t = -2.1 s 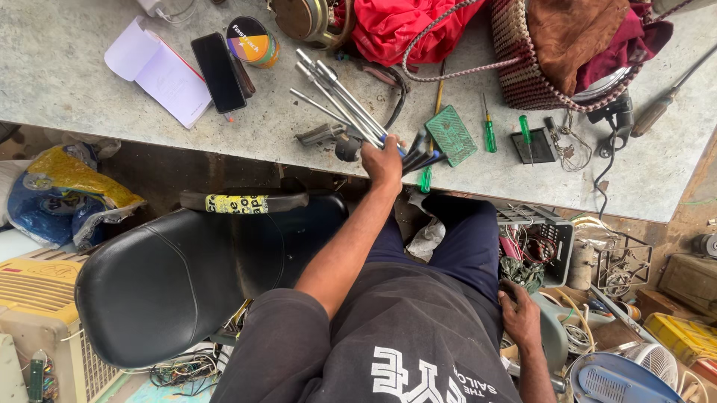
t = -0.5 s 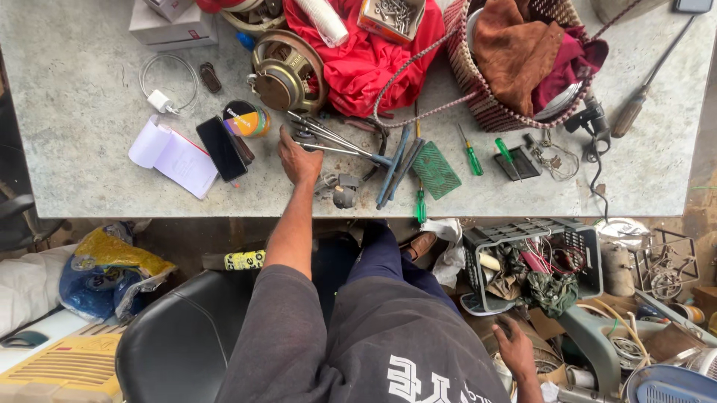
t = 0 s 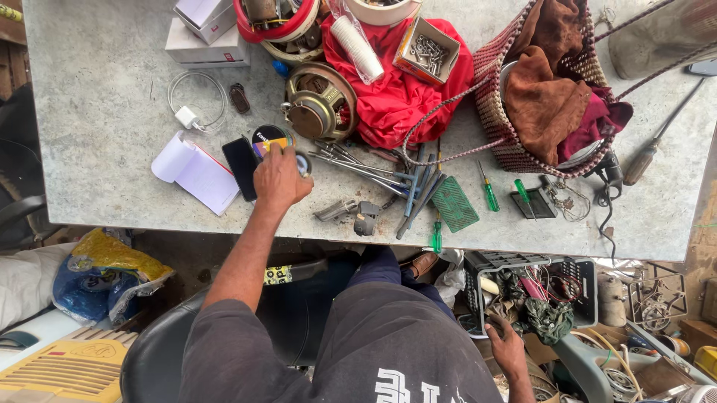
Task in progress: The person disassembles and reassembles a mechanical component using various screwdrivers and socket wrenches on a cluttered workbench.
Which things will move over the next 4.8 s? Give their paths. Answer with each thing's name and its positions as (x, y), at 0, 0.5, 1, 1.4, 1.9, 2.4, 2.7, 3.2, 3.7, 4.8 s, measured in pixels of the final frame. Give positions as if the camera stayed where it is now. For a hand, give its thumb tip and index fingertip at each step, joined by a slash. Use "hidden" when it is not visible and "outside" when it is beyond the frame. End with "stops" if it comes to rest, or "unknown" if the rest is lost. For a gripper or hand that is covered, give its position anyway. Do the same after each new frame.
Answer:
left hand: (304, 181)/(290, 156) (375, 5)/outside (375, 57)/(362, 25) (343, 207)/(334, 190) (353, 246)/(359, 232) (351, 256)/(357, 237) (350, 258)/(353, 235) (363, 246)/(366, 219) (366, 236)/(372, 217) (364, 263)/(369, 233)
right hand: (484, 320)/(491, 310) (485, 331)/(494, 323) (473, 337)/(480, 330) (484, 285)/(490, 277) (493, 224)/(494, 221) (493, 228)/(495, 224) (488, 232)/(494, 230) (489, 195)/(497, 190) (488, 206)/(503, 198) (485, 233)/(499, 228)

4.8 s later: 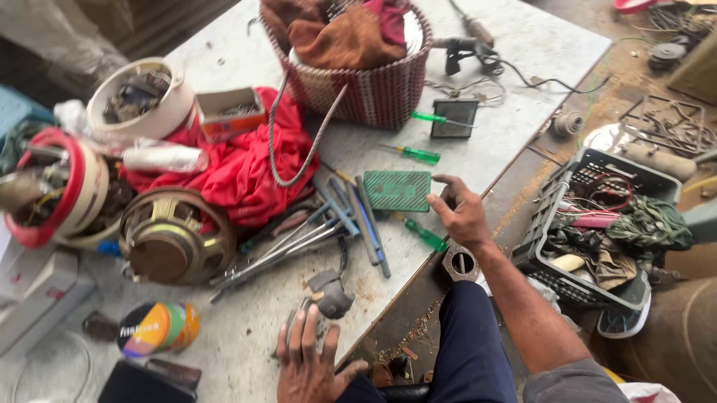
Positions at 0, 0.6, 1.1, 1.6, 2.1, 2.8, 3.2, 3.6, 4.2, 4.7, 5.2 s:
green-handled screwdriver: (439, 120) (439, 120) (447, 120) (431, 133) (354, 242) (271, 392) (265, 358) (238, 349) (214, 361) stops
green screwdriver with yellow collar: (412, 153) (412, 153) (412, 153) (412, 153) (412, 153) (429, 145) (329, 308) (252, 337) (261, 330) stops
small black rectangular tray: (454, 119) (454, 119) (462, 115) (464, 115) (471, 105) (463, 114) stops
left hand: (368, 367)/(334, 326) (410, 335)/(392, 313) (448, 138)/(434, 113) (441, 136)/(429, 139) (359, 259)/(357, 237) outside/(271, 388) (263, 362)/(249, 353) (236, 344)/(208, 342) (313, 383)/(282, 374) (316, 375)/(287, 368) (312, 381)/(281, 372)
right hand: (430, 196)/(434, 180) (489, 150)/(493, 139) (465, 111)/(474, 96) (462, 111)/(477, 100) (470, 102)/(485, 91) (437, 149)/(435, 138) (344, 334)/(338, 321) (259, 388)/(255, 356) (418, 231)/(425, 167) (344, 255)/(314, 224) (320, 231)/(309, 228)

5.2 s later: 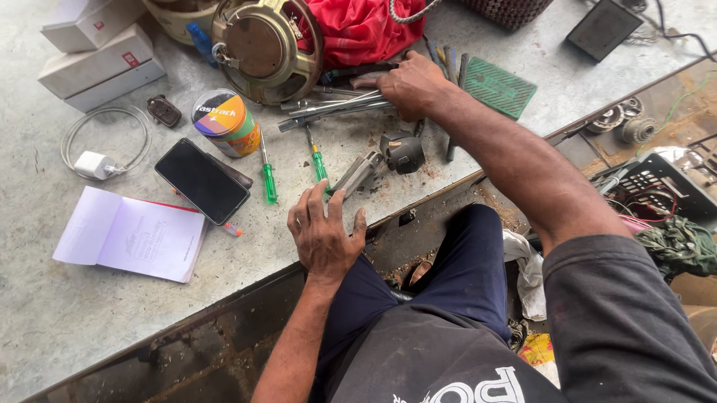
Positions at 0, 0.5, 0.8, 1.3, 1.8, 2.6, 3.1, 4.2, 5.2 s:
bunch of T-handle socket wrenches: (381, 100) (406, 77) (448, 62) (314, 182) (39, 320) (23, 283) stops
left hand: (363, 211)/(341, 192) (361, 210)/(341, 186) (364, 215)/(339, 188) (284, 322)/(268, 239) outside/(26, 300) outside (38, 334)/outside (104, 319)/(46, 313) (361, 198)/(349, 165)
right hand: (409, 96)/(398, 91) (432, 75)/(429, 74) (479, 60)/(479, 55) (331, 219)/(339, 199) (25, 340)/(31, 343) (96, 303)/(27, 298) (105, 300)/(49, 307) (424, 233)/(433, 212) (407, 201)/(407, 176)

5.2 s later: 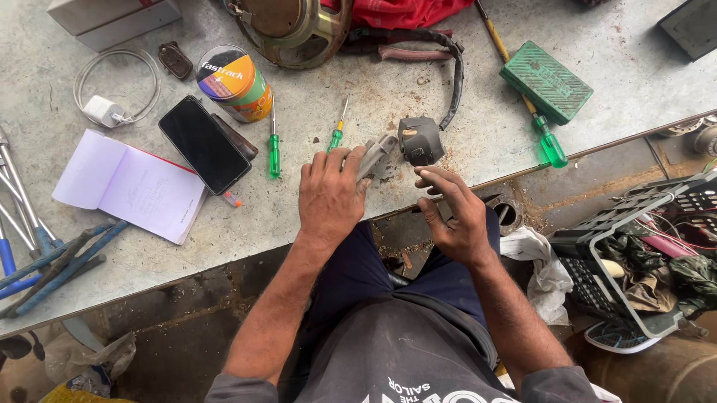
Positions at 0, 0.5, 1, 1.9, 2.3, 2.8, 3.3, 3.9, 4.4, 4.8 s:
bunch of T-handle socket wrenches: (36, 233) (36, 233) (36, 233) (28, 215) outside (12, 238) stops
T-handle socket wrench with blue wrapped grip: hidden hidden hidden hidden hidden (37, 210) outside (355, 293) (526, 217) (523, 206)
grey metal bracket with bolts: (374, 156) (362, 169) (358, 180) (358, 180) (358, 180) (358, 180) (358, 180) (358, 180) (361, 173) (373, 165)
left hand: (370, 187)/(361, 149) (362, 189)/(348, 167) (284, 224)/(271, 208) (43, 242)/(32, 237) (75, 245)/(40, 237) (126, 222)/(106, 218) outside (393, 312)/(375, 299) (383, 201)/(347, 159) (382, 184)/(362, 148)
right hand: (418, 200)/(422, 174) (410, 204)/(413, 181) (411, 198)/(411, 187) (444, 212)/(445, 204) (442, 218)/(445, 208) (423, 224)/(425, 213) (414, 239)/(424, 222) (422, 308)/(421, 294) (584, 248)/(598, 235) (575, 228)/(596, 224)

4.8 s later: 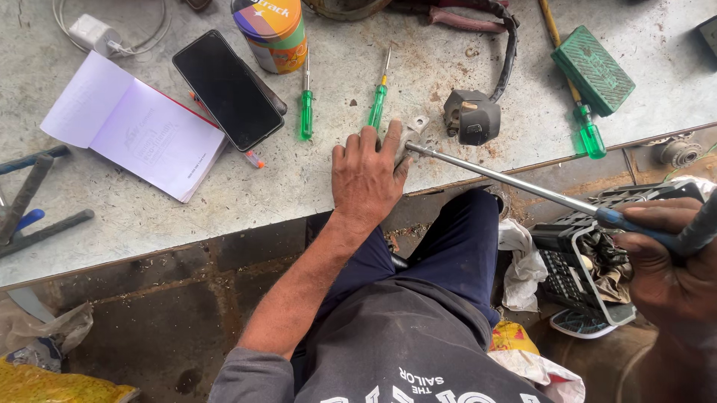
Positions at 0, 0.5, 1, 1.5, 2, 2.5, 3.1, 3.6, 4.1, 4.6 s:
T-handle socket wrench with blue wrapped grip: (566, 201) (546, 125) (489, 94) (528, 102) (543, 90) (531, 56) (488, 77) (488, 60) (516, 73) (513, 84)
grey metal bracket with bolts: (403, 143) (404, 134) (401, 135) (396, 144) (400, 146) (396, 153) (397, 155) (408, 151) (422, 146) (424, 152)
left hand: (408, 165)/(394, 123) (413, 156)/(389, 120) (409, 154)/(387, 121) (399, 162)/(382, 139) (407, 162)/(388, 139) (412, 157)/(387, 142) (413, 172)/(384, 142) (432, 155)/(408, 106) (434, 137)/(428, 117) (432, 140)/(430, 130)
right hand: (621, 228)/(641, 226) (589, 160)/(602, 98) (548, 85)/(554, 14) (554, 66)/outside (604, 77)/outside (566, 75)/(549, 82) outside outside outside outside/(585, 12)

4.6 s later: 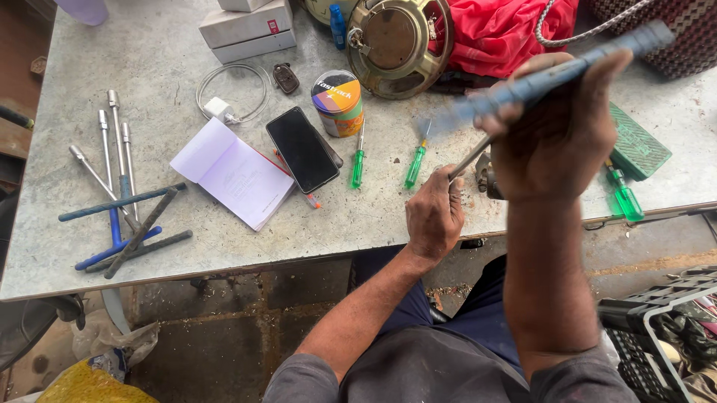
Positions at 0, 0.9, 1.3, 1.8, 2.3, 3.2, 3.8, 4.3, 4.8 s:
T-handle socket wrench with blue wrapped grip: (504, 125) (508, 127) (509, 120) (506, 142) (517, 134) (517, 127) (519, 143) (531, 135) (549, 154)
right hand: (646, 82)/(550, 76) (620, 89)/(605, 60) (599, 245)/(600, 158) (612, 51)/(637, 37) (644, 121)/(603, 69) (591, 121)/(652, 92) (605, 76)/(566, 44) (680, 187)/(648, 101) (496, 180)/(635, 151)

